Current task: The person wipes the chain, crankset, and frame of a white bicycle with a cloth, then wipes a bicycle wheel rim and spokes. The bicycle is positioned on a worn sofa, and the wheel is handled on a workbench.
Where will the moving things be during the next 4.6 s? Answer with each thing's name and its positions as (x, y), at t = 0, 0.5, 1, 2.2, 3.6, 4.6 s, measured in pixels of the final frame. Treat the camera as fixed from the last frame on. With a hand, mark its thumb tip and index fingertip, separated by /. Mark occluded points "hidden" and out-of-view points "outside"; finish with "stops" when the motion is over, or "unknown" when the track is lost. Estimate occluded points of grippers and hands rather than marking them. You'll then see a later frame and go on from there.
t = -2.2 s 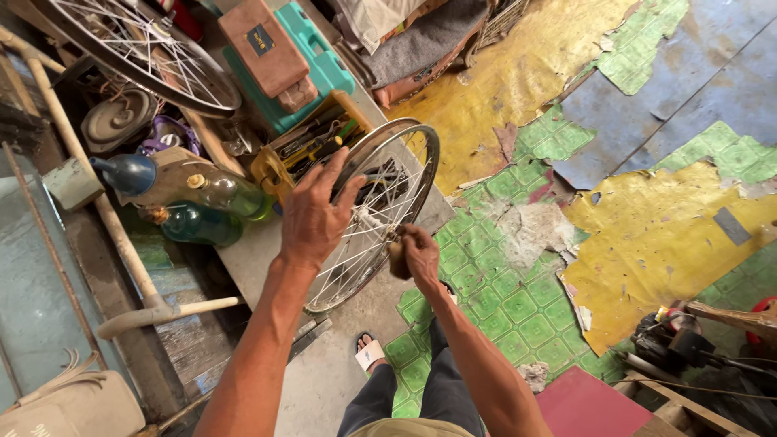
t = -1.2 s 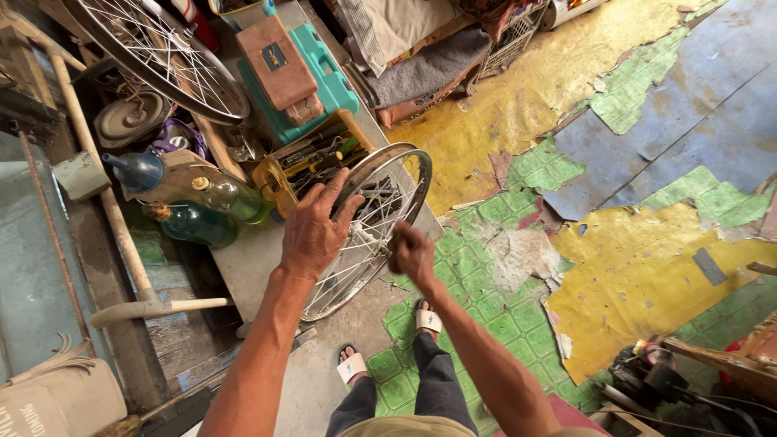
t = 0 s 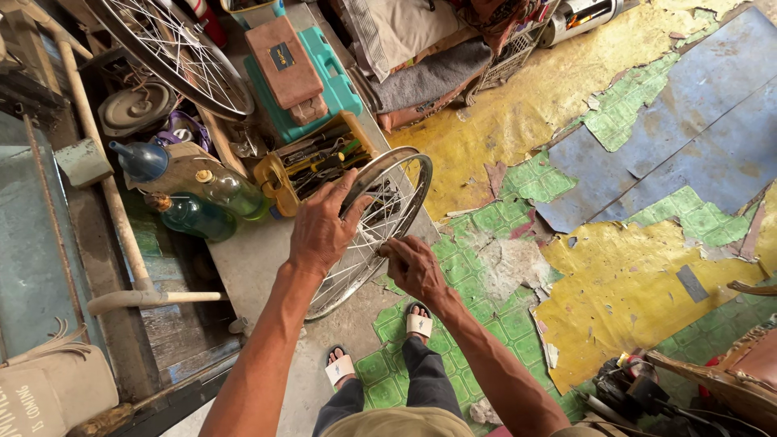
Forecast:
small spoked bicycle wheel without tire: (363, 234) (372, 235) (374, 235) (381, 234) stops
dirty brown cloth: (393, 261) (413, 230) (410, 240) (412, 229) (394, 269) (362, 286)
left hand: (369, 201)/(354, 171) (378, 207)/(364, 175) (381, 209)/(368, 175) (396, 201)/(382, 168) (398, 195)/(384, 165) (404, 192)/(389, 163)
right hand: (396, 251)/(384, 247) (423, 210)/(431, 196) (422, 220)/(419, 206) (417, 211)/(417, 197) (398, 248)/(399, 237) (370, 265)/(366, 252)

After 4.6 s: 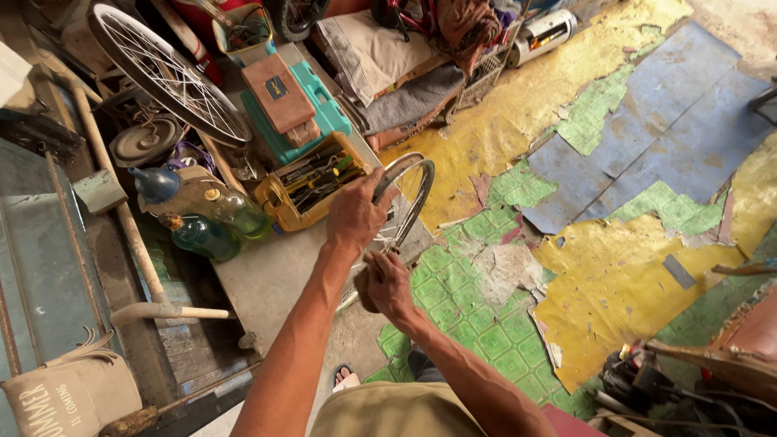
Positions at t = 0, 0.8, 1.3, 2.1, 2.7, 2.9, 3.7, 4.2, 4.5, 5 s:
dirty brown cloth: (365, 285) (368, 286) (363, 294) (364, 283) (373, 287) (353, 298) (377, 257) (376, 254) (376, 253) (387, 291)
left hand: (397, 190)/(381, 167) (387, 217)/(361, 181) (360, 266)/(341, 275) (368, 235)/(345, 243) (375, 219)/(350, 223) (377, 215)/(347, 209) (385, 216)/(359, 218) (384, 218)/(359, 219) (381, 220)/(356, 215) (379, 227)/(355, 229)
right hand: (371, 265)/(366, 253) (370, 262)/(368, 258) (373, 270)/(376, 264) (369, 266)/(368, 255) (378, 270)/(377, 260) (349, 296)/(346, 296) (372, 255)/(375, 240) (370, 256)/(374, 236) (371, 259)/(377, 237) (391, 259)/(384, 260)

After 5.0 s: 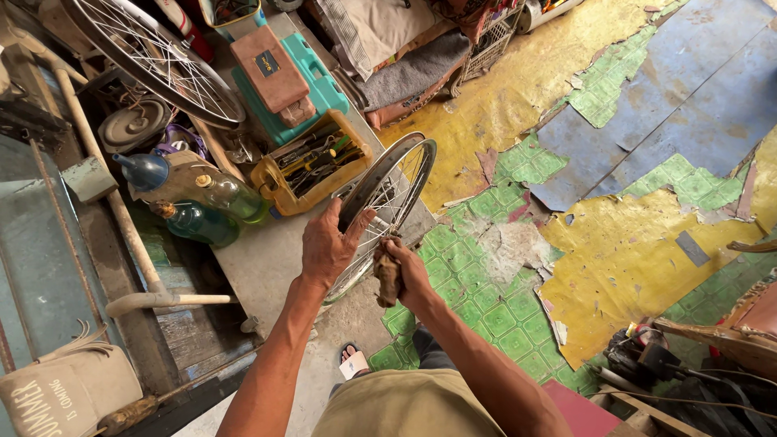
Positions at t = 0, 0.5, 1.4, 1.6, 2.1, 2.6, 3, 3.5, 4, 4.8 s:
small spoked bicycle wheel without tire: (379, 217) (378, 219) (375, 218) (380, 218) (392, 213) (363, 247) (347, 239) (353, 230) (352, 230) (347, 236)
dirty brown cloth: (387, 276) (381, 273) (362, 255) (372, 247) (402, 232) (372, 234) (363, 232) (334, 258) (345, 264) (371, 223)
left hand: (374, 213)/(351, 215) (370, 219)/(347, 223) (346, 205)/(353, 225) (361, 201)/(368, 222) (359, 249)/(359, 254) (334, 236)/(334, 244) (327, 220)/(327, 228) (338, 200)/(336, 211) (342, 199)/(339, 206) (331, 210)/(330, 217)
right hand: (390, 243)/(383, 244) (386, 237)/(378, 245) (351, 268)/(365, 231) (354, 257)/(371, 221) (386, 238)/(401, 209) (351, 245)/(369, 218) (346, 239)/(366, 210) (320, 272)/(327, 243) (332, 275)/(340, 242) (348, 229)/(363, 198)

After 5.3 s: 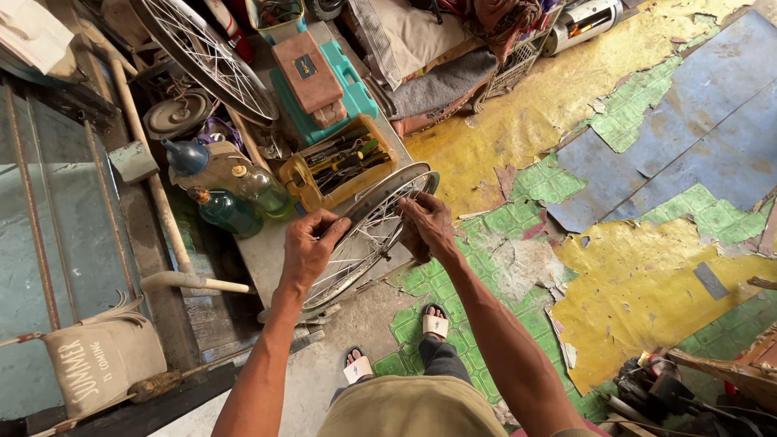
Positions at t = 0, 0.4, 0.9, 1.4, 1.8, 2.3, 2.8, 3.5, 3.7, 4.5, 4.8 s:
dirty brown cloth: (414, 240) (392, 233) (404, 253) (399, 250) (400, 250) (396, 225) (381, 234) (378, 233) (376, 232) (375, 241) (353, 251)
left hand: (346, 221)/(344, 230) (371, 233)/(342, 203) (368, 213)/(351, 199) (368, 218)/(348, 204) (363, 222)/(343, 208) (356, 228)/(324, 210) (351, 221)/(322, 201) (352, 219)/(323, 199) (345, 218)/(320, 204) (351, 225)/(339, 216) (343, 229)/(335, 222)
right hand: (400, 201)/(406, 199) (380, 217)/(383, 210) (391, 211)/(410, 203) (386, 211)/(397, 203) (382, 216)/(393, 206) (376, 219)/(393, 200) (370, 222)/(371, 218) (368, 215)/(368, 210) (366, 214)/(367, 211) (383, 226)/(387, 209) (355, 236)/(351, 221)

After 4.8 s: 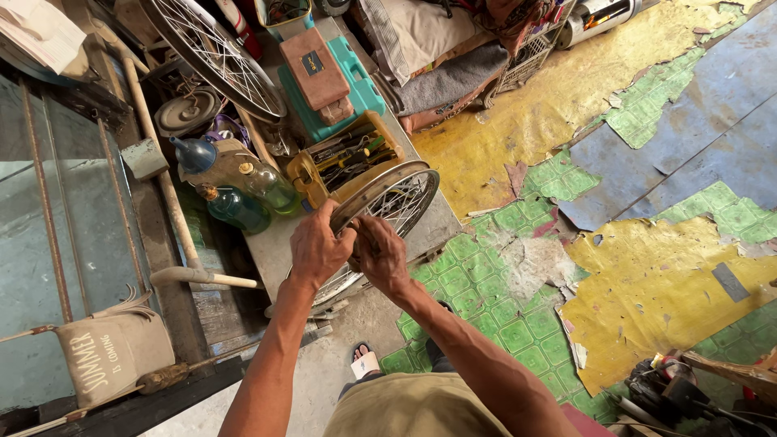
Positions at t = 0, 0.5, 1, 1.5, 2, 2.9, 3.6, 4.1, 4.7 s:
dirty brown cloth: (357, 249) (409, 214) (418, 210) (396, 237) (368, 251) (416, 226) (415, 238) (405, 236) (399, 243)
left hand: (347, 227)/(339, 220) (365, 220)/(343, 215) (360, 226)/(343, 229) (351, 232)/(331, 230) (376, 217)/(343, 208) (379, 204)/(351, 204) (380, 207)/(348, 208) stops
right hand: (359, 234)/(355, 218) (415, 201)/(415, 197) (436, 193)/(432, 196) (399, 211)/(393, 208) (375, 236)/(371, 228) (433, 203)/(431, 204) (413, 196)/(414, 206) (397, 204)/(410, 200) (395, 211)/(402, 209)

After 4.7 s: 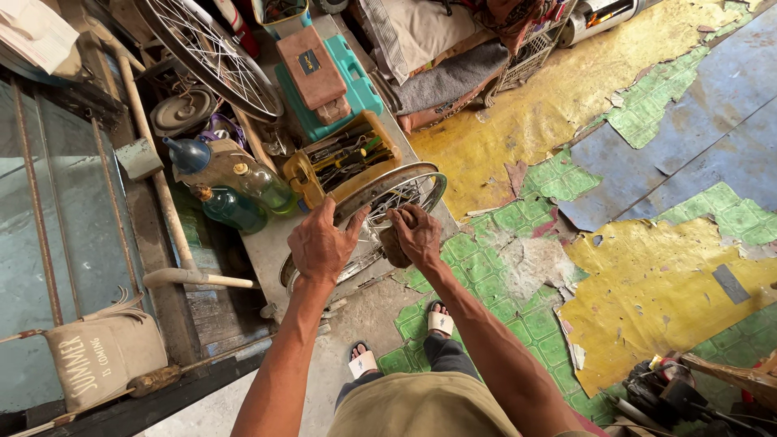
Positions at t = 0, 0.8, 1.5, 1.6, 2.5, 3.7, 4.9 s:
dirty brown cloth: (395, 245) (415, 242) (402, 254) (401, 249) (401, 249) (383, 240) (369, 252)
left hand: (369, 209)/(338, 210) (368, 218)/(335, 217) (368, 215)/(335, 221) (368, 214)/(336, 218) (370, 213)/(338, 215) (349, 218)/(317, 225) (380, 219)/(348, 213)
right hand: (390, 213)/(398, 211) (413, 203)/(414, 217) (396, 221)/(403, 215) (393, 219)/(403, 213) (393, 218)/(401, 213) (394, 224)/(389, 217) (369, 242)/(370, 231)

